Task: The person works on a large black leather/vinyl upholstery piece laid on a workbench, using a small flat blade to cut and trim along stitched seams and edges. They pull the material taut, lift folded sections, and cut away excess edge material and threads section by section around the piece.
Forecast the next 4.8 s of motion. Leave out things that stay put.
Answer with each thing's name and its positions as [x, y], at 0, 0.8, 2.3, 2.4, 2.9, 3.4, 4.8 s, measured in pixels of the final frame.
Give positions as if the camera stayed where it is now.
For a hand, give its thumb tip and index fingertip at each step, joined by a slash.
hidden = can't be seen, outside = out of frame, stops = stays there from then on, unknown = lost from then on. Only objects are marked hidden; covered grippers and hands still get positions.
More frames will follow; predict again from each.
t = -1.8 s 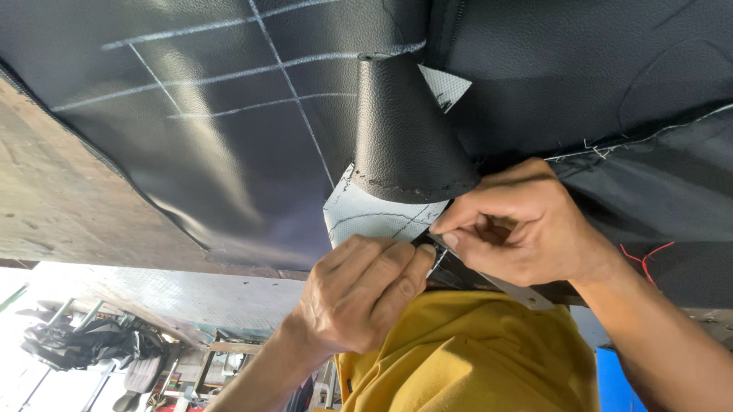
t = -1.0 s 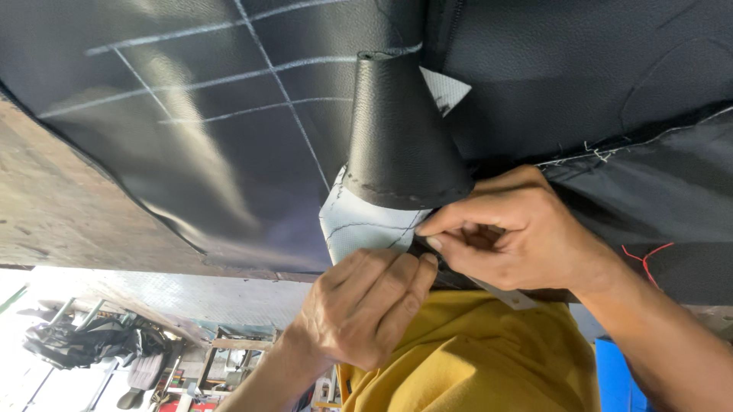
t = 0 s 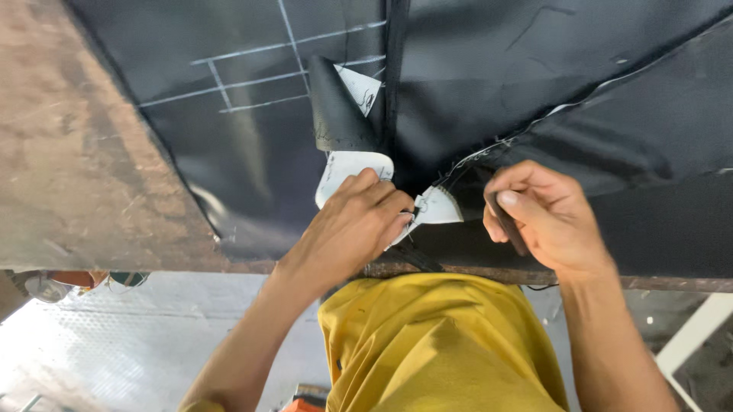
black vinyl upholstery cover: [407, 97] [466, 125] [481, 140] [482, 142] [482, 139] [493, 156] [492, 138]
flat metal blade: [507, 223] [493, 238] [510, 247] [513, 248] [520, 256] [556, 268] [546, 244]
left hand: [407, 221]/[406, 213] [438, 290]/[442, 276] [456, 295]/[440, 278] [452, 288]/[444, 281] [451, 278]/[445, 279] [462, 289]/[451, 278] [416, 277]/[398, 257]
right hand: [505, 193]/[495, 190] [455, 246]/[470, 255] [487, 243]/[482, 242] [484, 247]/[485, 243] [479, 269]/[489, 251] [502, 266]/[516, 252] [521, 249]/[515, 234]

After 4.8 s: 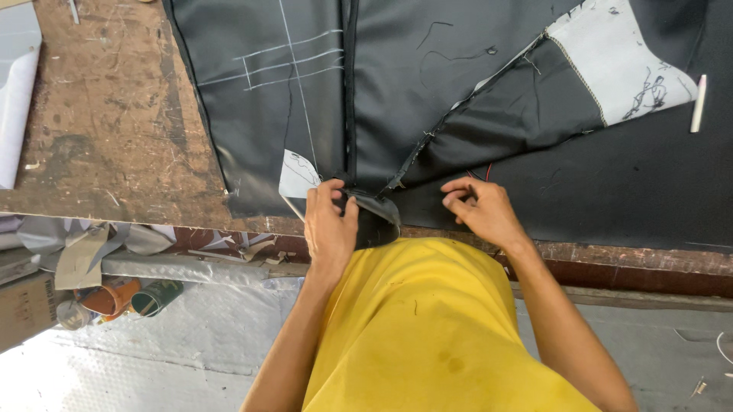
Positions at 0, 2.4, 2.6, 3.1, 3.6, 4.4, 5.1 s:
black vinyl upholstery cover: [395, 86] outside [387, 15] outside outside outside outside
flat metal blade: [470, 197] hidden hidden [644, 159] [620, 130] [589, 93] [595, 96]
left hand: [352, 200]/[339, 182] outside [351, 74]/[342, 45] [538, 135]/[593, 104] [553, 79]/[566, 72] [545, 52]/[554, 41] outside
right hand: [448, 201]/[446, 191] [700, 118]/[725, 101] [569, 138]/[582, 125] [585, 171]/[596, 152] [634, 93]/[658, 91] [597, 74]/[589, 64] [595, 92]/[592, 76]

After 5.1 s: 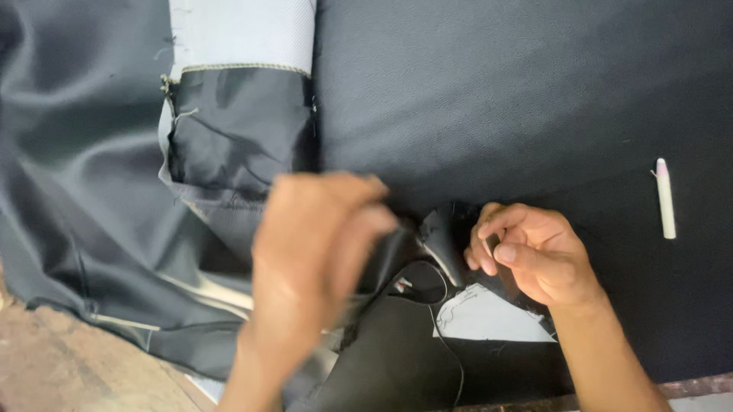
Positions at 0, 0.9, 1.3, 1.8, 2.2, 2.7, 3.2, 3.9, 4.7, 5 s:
black vinyl upholstery cover: [166, 195] [200, 197] [197, 191] [211, 186] [225, 187] [231, 185] [235, 186] [228, 180] [202, 173] [194, 172]
flat metal blade: [502, 263] [441, 247] [429, 246] [432, 262] [427, 264] [411, 253] [404, 248] [434, 252] [420, 231] [438, 222]
left hand: [381, 217]/[376, 193] [382, 247]/[386, 231] [383, 243]/[380, 226] [383, 246]/[375, 228] [381, 244]/[369, 228] [385, 243]/[369, 229] [379, 256]/[370, 238] [370, 271]/[384, 233] [387, 226]/[386, 208] [351, 247]/[347, 237]
right hand: [502, 250]/[485, 236] [431, 220]/[423, 208] [415, 219]/[412, 210] [406, 234]/[399, 225] [404, 234]/[398, 226] [395, 232]/[387, 225] [391, 230]/[386, 220] [427, 231]/[421, 215] [388, 203]/[375, 191] [420, 200]/[412, 190]

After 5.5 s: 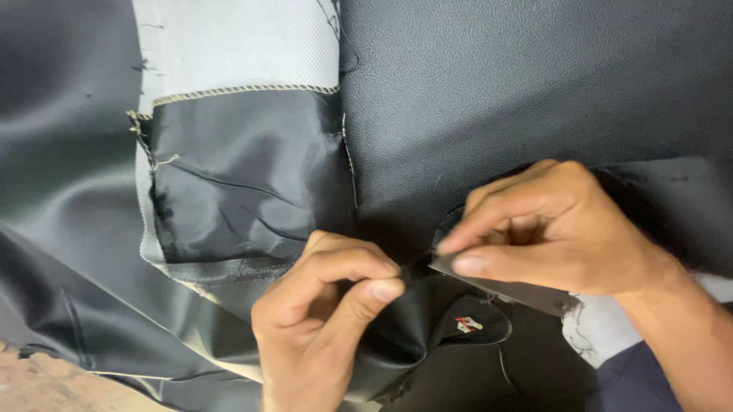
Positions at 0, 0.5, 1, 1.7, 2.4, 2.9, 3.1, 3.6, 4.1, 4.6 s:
black vinyl upholstery cover: [189, 229] [168, 221] [188, 211] [201, 230] [223, 244] [227, 238] [226, 238] [228, 235] [251, 236] [256, 243]
flat metal blade: [504, 287] [498, 295] [492, 264] [490, 301] [487, 313] [486, 309] [484, 304] [471, 307] hidden hidden
left hand: [391, 286]/[383, 277] [391, 250]/[384, 242] [497, 368]/[518, 347] [428, 306]/[421, 278] [433, 329]/[430, 317] [426, 319]/[421, 295] [431, 318]/[428, 286] [425, 320]/[428, 298] [423, 302]/[433, 305] [429, 301]/[414, 320]
right hand: [467, 265]/[453, 252] [454, 287]/[436, 277] [465, 236]/[439, 209] [454, 282]/[439, 273] [444, 300]/[440, 298] [445, 274]/[436, 272] [449, 275]/[438, 271] [445, 299]/[439, 291] [437, 302]/[432, 298] [436, 301]/[427, 292]

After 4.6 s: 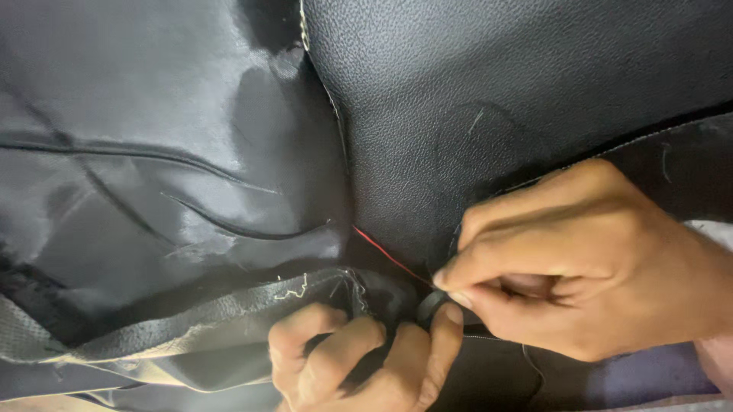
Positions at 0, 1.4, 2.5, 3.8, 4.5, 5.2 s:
black vinyl upholstery cover: [178, 235] [195, 230] [202, 237] [176, 238] hidden [113, 364]
flat metal blade: hidden hidden hidden [593, 322] outside outside
left hand: [442, 285]/[427, 316] [431, 316]/[448, 324] [444, 326]/[449, 340] [461, 304]/[433, 285] outside outside
right hand: [461, 293]/[449, 285] [470, 302]/[452, 289] [459, 309]/[451, 299] [602, 305]/[565, 288] outside outside

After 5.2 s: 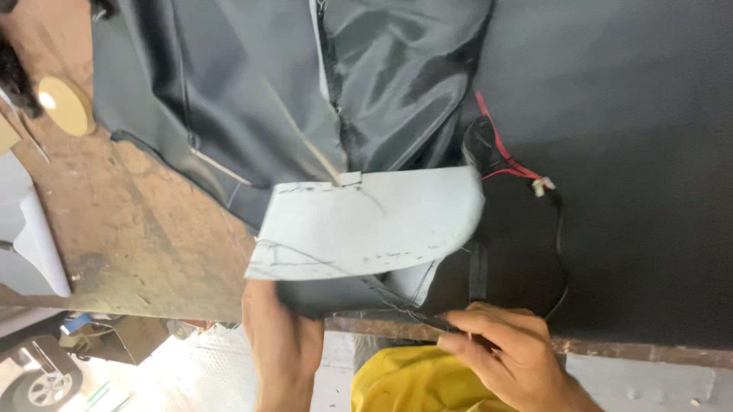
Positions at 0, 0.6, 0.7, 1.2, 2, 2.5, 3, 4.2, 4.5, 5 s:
black vinyl upholstery cover: [298, 120] [305, 161] [305, 164] [317, 179] [339, 188] [338, 194] [323, 198] [325, 223] [329, 224] [338, 220]
flat metal blade: [464, 332] hidden hidden hidden [456, 325] [468, 327] hidden [397, 359] [402, 362] [407, 346]
left hand: [265, 256]/[281, 232] [226, 253]/[216, 245] [218, 280]/[209, 274] [376, 355]/[375, 339] [341, 336]/[339, 333] [366, 372]/[373, 337] [364, 363]/[368, 340] [355, 373]/[346, 353] [355, 374]/[347, 353] [364, 357]/[342, 343]
right hand: [444, 337]/[448, 314] [415, 330]/[415, 309] [410, 332]/[416, 313] [420, 337]/[423, 313] [430, 322]/[440, 337] [436, 332]/[445, 333] [484, 361]/[461, 317] [412, 371]/[409, 349] [418, 372]/[412, 353] [416, 355]/[416, 336]

